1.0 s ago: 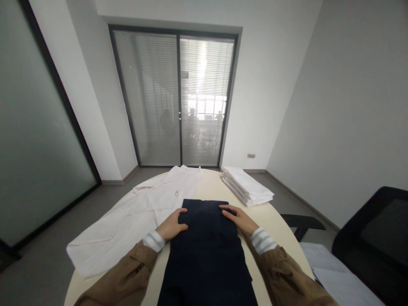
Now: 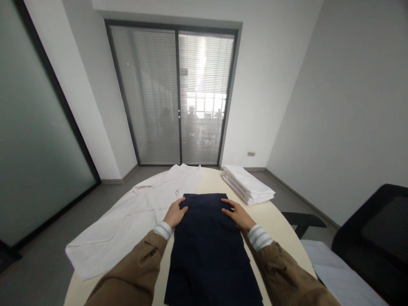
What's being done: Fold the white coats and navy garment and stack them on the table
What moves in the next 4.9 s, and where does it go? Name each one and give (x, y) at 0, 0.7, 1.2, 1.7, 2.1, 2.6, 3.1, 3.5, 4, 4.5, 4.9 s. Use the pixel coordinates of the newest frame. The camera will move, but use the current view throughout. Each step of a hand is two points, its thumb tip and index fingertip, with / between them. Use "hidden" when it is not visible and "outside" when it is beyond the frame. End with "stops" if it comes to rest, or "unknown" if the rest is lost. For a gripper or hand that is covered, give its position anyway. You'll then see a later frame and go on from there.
navy garment: (209, 247) (213, 237) (213, 234) (214, 225) (214, 221) (212, 222) (212, 221) (213, 214) (214, 218) (213, 213) (213, 213)
left hand: (188, 208)/(186, 198) (193, 219)/(197, 206) (203, 270)/(210, 240) (204, 250)/(208, 231) (200, 231)/(201, 221) (192, 221)/(189, 214) (192, 226)/(193, 217) (200, 224)/(201, 215) (203, 240)/(202, 218) (199, 218)/(196, 208) (195, 217)/(196, 213)
right hand: (221, 209)/(220, 199) (223, 208)/(224, 194) (225, 214)/(227, 197) (224, 214)/(223, 199) (228, 217)/(227, 202) (229, 229)/(223, 208) (226, 224)/(223, 210) (227, 212)/(228, 201) (234, 241)/(224, 211) (229, 225)/(228, 200) (231, 217)/(233, 211)

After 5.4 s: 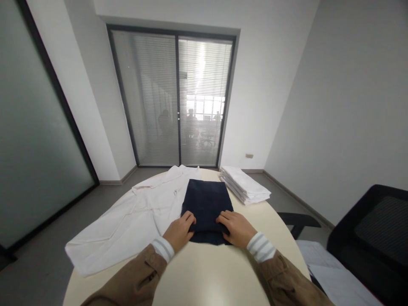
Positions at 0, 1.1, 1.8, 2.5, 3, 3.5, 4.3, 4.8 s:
navy garment: (208, 211) (207, 211) (208, 219) (206, 224) (208, 226) stops
left hand: (190, 230)/(196, 225) (201, 236)/(203, 217) (205, 246)/(206, 225) (210, 254)/(207, 228) (202, 206)/(201, 195) (201, 207)/(202, 197) (195, 202)/(194, 194) (196, 201)/(198, 195)
right hand: (226, 232)/(217, 224) (214, 236)/(208, 221) (195, 198)/(199, 192) (201, 193)/(205, 186) (210, 197)/(214, 190) (208, 198)/(208, 190) (219, 203)/(224, 195) (220, 203)/(225, 194)

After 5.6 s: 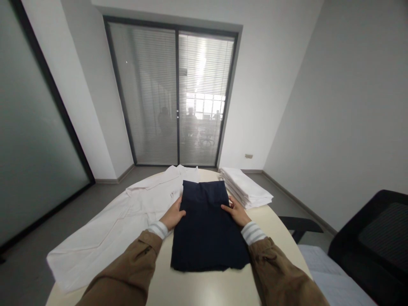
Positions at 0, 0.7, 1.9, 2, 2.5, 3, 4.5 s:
navy garment: (207, 227) (206, 221) (205, 223) (206, 222) (208, 225) (204, 225) (212, 214)
right hand: (222, 205)/(221, 198) (223, 207)/(221, 200) (224, 205)/(224, 196) (224, 206)/(223, 196) (216, 203)/(215, 196) (204, 215)/(204, 204) (229, 211)/(229, 203)

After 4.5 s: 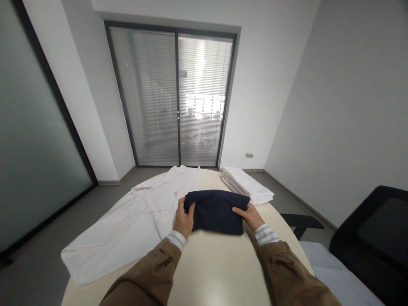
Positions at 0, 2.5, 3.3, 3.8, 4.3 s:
left hand: (193, 203)/(190, 197) (185, 193)/(181, 188) (197, 221)/(200, 213) (203, 208)/(204, 197) (196, 209)/(202, 207)
right hand: (232, 208)/(231, 201) (226, 199)/(223, 194) (223, 220)/(219, 214) (226, 202)/(225, 198) (222, 215)/(218, 200)

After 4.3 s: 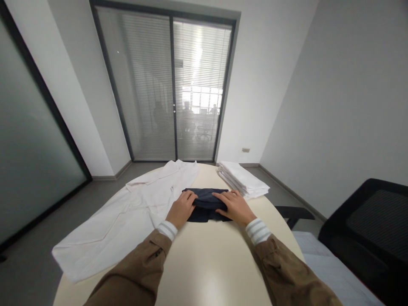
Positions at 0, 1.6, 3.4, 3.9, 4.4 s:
navy garment: (207, 205) hidden (242, 169) (239, 170) (242, 171)

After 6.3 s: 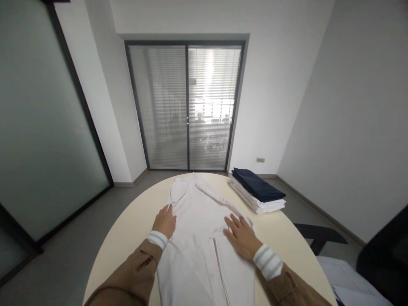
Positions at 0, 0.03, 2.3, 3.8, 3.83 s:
white coat: (203, 238) (203, 238) (198, 242) (195, 220) (195, 220)
left hand: (174, 216)/(173, 206) (170, 213)/(170, 204) (156, 235)/(148, 235) (178, 212)/(175, 202) (178, 211)/(175, 202)

